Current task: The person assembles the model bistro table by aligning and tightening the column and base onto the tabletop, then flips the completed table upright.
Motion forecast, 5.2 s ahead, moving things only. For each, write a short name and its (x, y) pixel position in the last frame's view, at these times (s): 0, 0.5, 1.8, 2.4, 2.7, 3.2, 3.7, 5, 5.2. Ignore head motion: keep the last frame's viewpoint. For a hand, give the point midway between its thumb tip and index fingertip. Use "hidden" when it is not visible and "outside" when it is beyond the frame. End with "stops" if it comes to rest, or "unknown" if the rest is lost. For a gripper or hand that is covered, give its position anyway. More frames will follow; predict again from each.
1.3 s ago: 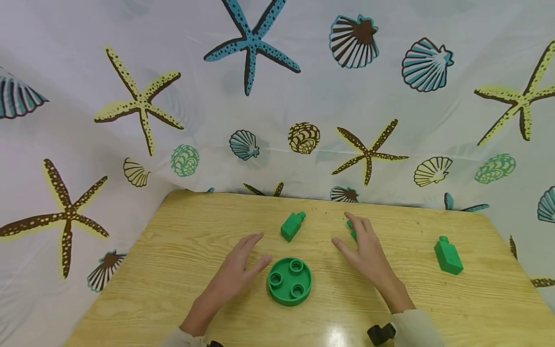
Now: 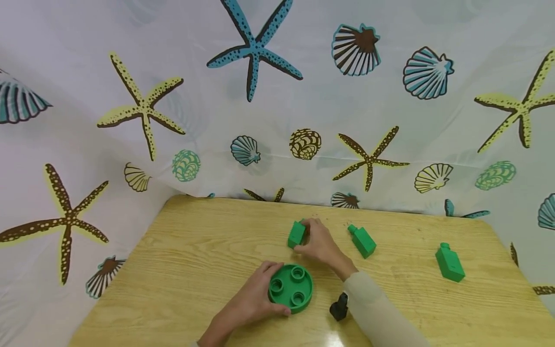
round green stool seat: (290, 287) (291, 285) (301, 278) (304, 279) stops
green block leg with threaded tip: (297, 234) (317, 238) (344, 259) (330, 270) (327, 273) (326, 276) (325, 281) (317, 274) (318, 273)
left hand: (274, 274) (273, 271) (283, 266) stops
right hand: (283, 228) (301, 229) (325, 246) (314, 255) (311, 257) (309, 260) (309, 264) (299, 258) (299, 256)

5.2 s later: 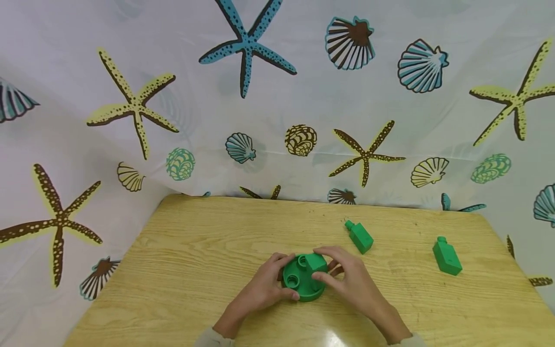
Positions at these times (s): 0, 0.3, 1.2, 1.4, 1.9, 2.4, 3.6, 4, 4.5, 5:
round green stool seat: (303, 277) (303, 277) (304, 277) (303, 277) (303, 277) (304, 278) (309, 272) (310, 272) stops
green block leg with threaded tip: (315, 270) (320, 270) (322, 278) (322, 278) (322, 278) (322, 278) (314, 278) (307, 277) (303, 273) (300, 268)
green block leg with threaded tip: (360, 237) (360, 237) (360, 237) (360, 237) (360, 237) (360, 237) (364, 235) (366, 237) (365, 245) (349, 258)
left hand: (282, 263) (282, 263) (281, 263) (282, 263) (281, 263) (285, 261) (300, 265) (298, 266) (292, 259) (285, 254)
right hand: (296, 254) (304, 254) (303, 263) (302, 264) (301, 266) (318, 247) (342, 230) (344, 232) (347, 234) (331, 242)

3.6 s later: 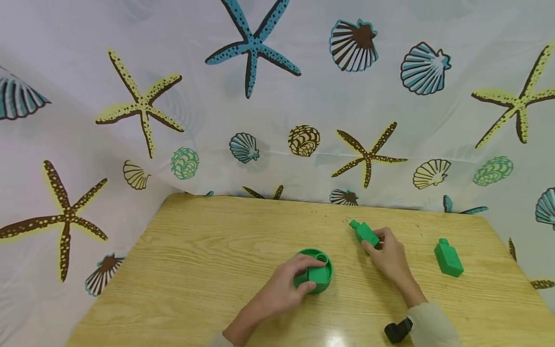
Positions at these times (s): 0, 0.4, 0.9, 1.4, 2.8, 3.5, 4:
green block leg with threaded tip: (317, 277) (309, 276) (305, 272) (302, 267) stops
green block leg with threaded tip: (366, 235) (368, 237) (367, 245) (352, 257) (334, 268) (331, 270) (326, 270)
left hand: (302, 264) (300, 265) (294, 258) (288, 253) stops
right hand: (344, 231) (346, 232) (349, 234) (334, 241) (314, 256) (315, 257) (305, 257)

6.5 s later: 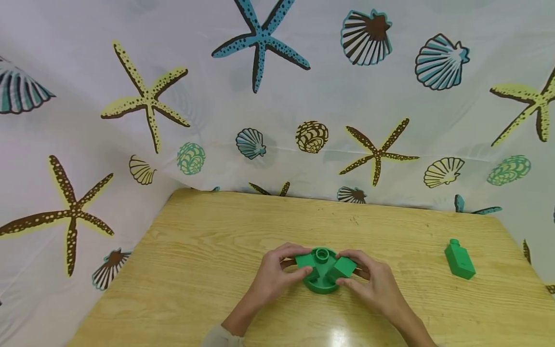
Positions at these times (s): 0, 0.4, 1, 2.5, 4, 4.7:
green block leg with threaded tip: (307, 265) (306, 265) (303, 260) (314, 241) (323, 241) (324, 241)
green block leg with threaded tip: (341, 270) (341, 270) (341, 270) (327, 273) (309, 265) (309, 265)
green block leg with threaded tip: (460, 260) (460, 260) (460, 260) (452, 252) (374, 249) (350, 262)
left hand: (294, 250) (294, 250) (325, 256) (317, 262) (297, 249) (297, 250)
right hand: (318, 258) (320, 256) (373, 234) (423, 240) (356, 238) (331, 247)

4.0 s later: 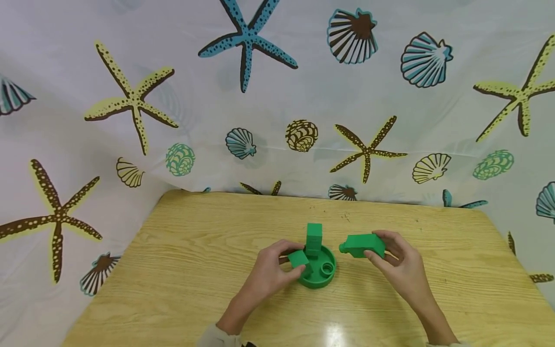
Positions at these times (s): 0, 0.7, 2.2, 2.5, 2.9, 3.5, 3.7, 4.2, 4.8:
green block leg with threaded tip: (362, 246) (339, 260) (332, 264) (329, 264) (325, 264) (326, 259) (329, 258) (334, 260) (335, 265)
right hand: (346, 235) (321, 245) (317, 250) (315, 252) (307, 250) (306, 245) (312, 244) (313, 247) (313, 252)

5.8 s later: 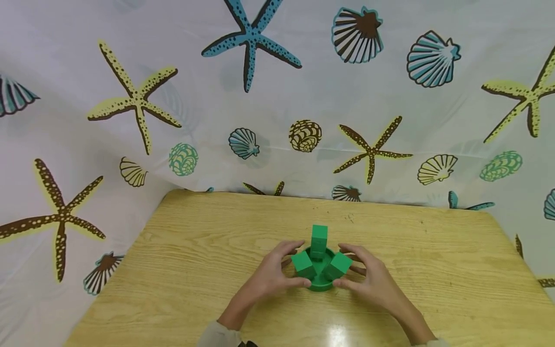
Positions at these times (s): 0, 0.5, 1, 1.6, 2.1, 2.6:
round green stool seat: (319, 270) (318, 272) (325, 268) (328, 254) stops
green block leg with threaded tip: (319, 241) (318, 243) (322, 236) hidden hidden (323, 288)
green block leg with threaded tip: (304, 265) (302, 267) (307, 245) (311, 226) hidden hidden
green block leg with threaded tip: (337, 267) (336, 269) (342, 247) (346, 228) hidden hidden
right hand: (315, 254) (309, 260) (316, 256) (323, 246) stops

